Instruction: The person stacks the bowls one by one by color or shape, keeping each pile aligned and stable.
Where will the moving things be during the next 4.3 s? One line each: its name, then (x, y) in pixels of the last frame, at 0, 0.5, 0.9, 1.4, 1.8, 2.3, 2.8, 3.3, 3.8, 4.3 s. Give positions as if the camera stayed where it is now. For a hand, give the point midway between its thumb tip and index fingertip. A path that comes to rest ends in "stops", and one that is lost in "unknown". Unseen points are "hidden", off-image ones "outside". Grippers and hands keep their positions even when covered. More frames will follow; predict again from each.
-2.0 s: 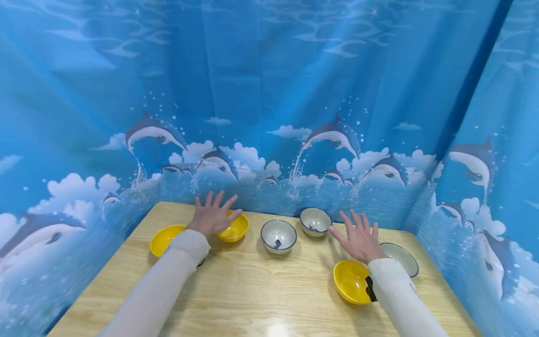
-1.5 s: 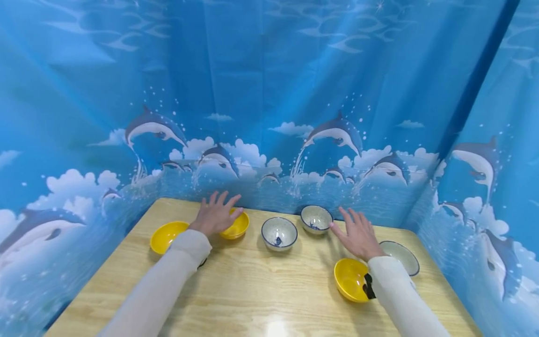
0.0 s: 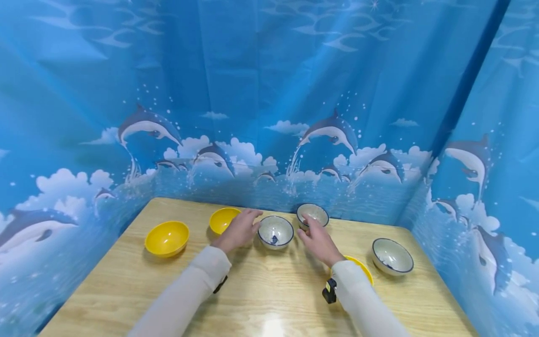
blue-rimmed ceramic bowl with fish motif: (275, 232) (275, 232) (275, 232) (275, 232) (275, 233) (276, 236) (275, 242) (272, 251) (268, 261) (262, 273)
left hand: (262, 219) (263, 223) (263, 224) (262, 223) (262, 225) (261, 226) (260, 231) (256, 239) (252, 247) (246, 257)
right hand: (300, 221) (294, 224) (292, 226) (291, 228) (291, 229) (292, 232) (291, 238) (288, 246) (284, 255) (278, 267)

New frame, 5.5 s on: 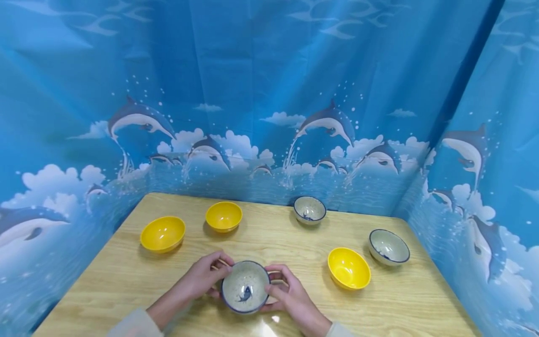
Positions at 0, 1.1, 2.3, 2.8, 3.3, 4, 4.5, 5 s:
right hand: (263, 278) (273, 270) (320, 220) (326, 208) (330, 203) (331, 207) (331, 205) (325, 208)

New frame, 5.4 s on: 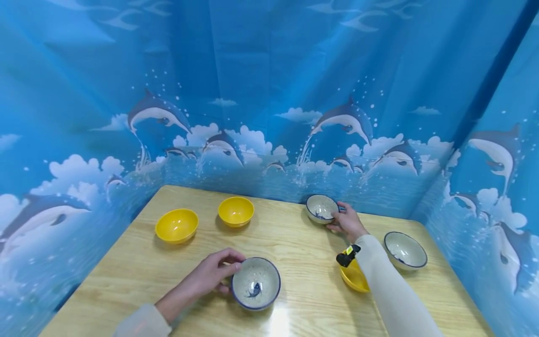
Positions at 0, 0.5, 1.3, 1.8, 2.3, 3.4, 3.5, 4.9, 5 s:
blue-rimmed ceramic bowl with fish motif: (256, 284) (256, 283) (256, 284) (256, 283) (255, 283) (255, 287) (255, 288) (255, 304) (255, 304)
blue-rimmed ceramic bowl with fish motif: (323, 209) (321, 209) (312, 212) (303, 218) (298, 226) (275, 252) (273, 255) (258, 277) (258, 277)
right hand: (336, 207) (335, 209) (327, 209) (317, 213) (311, 219) (288, 240) (286, 243) (270, 260) (270, 260)

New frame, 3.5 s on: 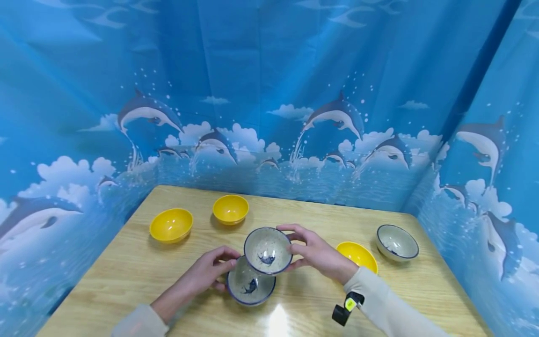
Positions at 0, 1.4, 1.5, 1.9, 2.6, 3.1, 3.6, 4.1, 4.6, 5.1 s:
blue-rimmed ceramic bowl with fish motif: (250, 285) (251, 300) stops
blue-rimmed ceramic bowl with fish motif: (268, 251) (253, 274) stops
right hand: (281, 239) (265, 256) (264, 257) (265, 260) (265, 259) (271, 256) (292, 245) (324, 226) (355, 217) (389, 217)

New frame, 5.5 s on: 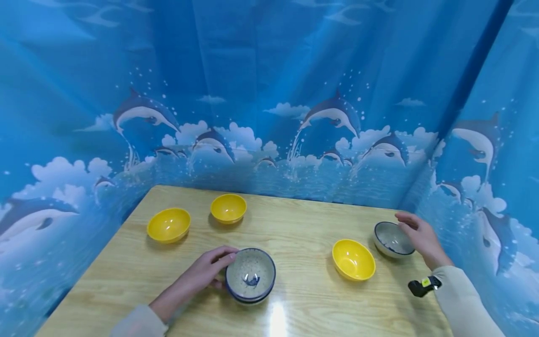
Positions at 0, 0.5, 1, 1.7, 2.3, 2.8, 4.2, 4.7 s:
blue-rimmed ceramic bowl with fish motif: (392, 240) (392, 240) (393, 240) (393, 239) (391, 230) (376, 224) (321, 241) (302, 250)
right hand: (400, 217) (405, 223) (404, 231) (410, 238) (408, 230) (389, 221) (334, 231) (314, 237)

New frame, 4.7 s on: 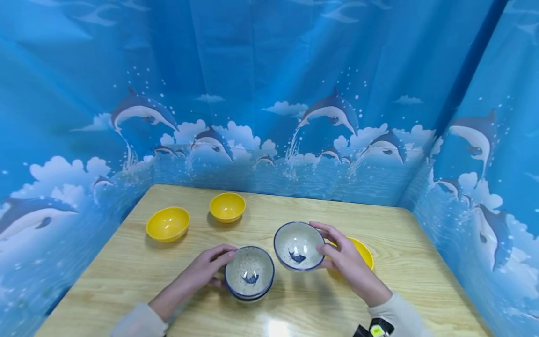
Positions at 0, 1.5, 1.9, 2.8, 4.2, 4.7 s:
blue-rimmed ceramic bowl with fish motif: (249, 271) (249, 271) (249, 271) (246, 286) (240, 288) (241, 288)
blue-rimmed ceramic bowl with fish motif: (299, 246) (256, 263) (252, 266) stops
right hand: (313, 235) (271, 245) (266, 249) (265, 251) (267, 246) (263, 265)

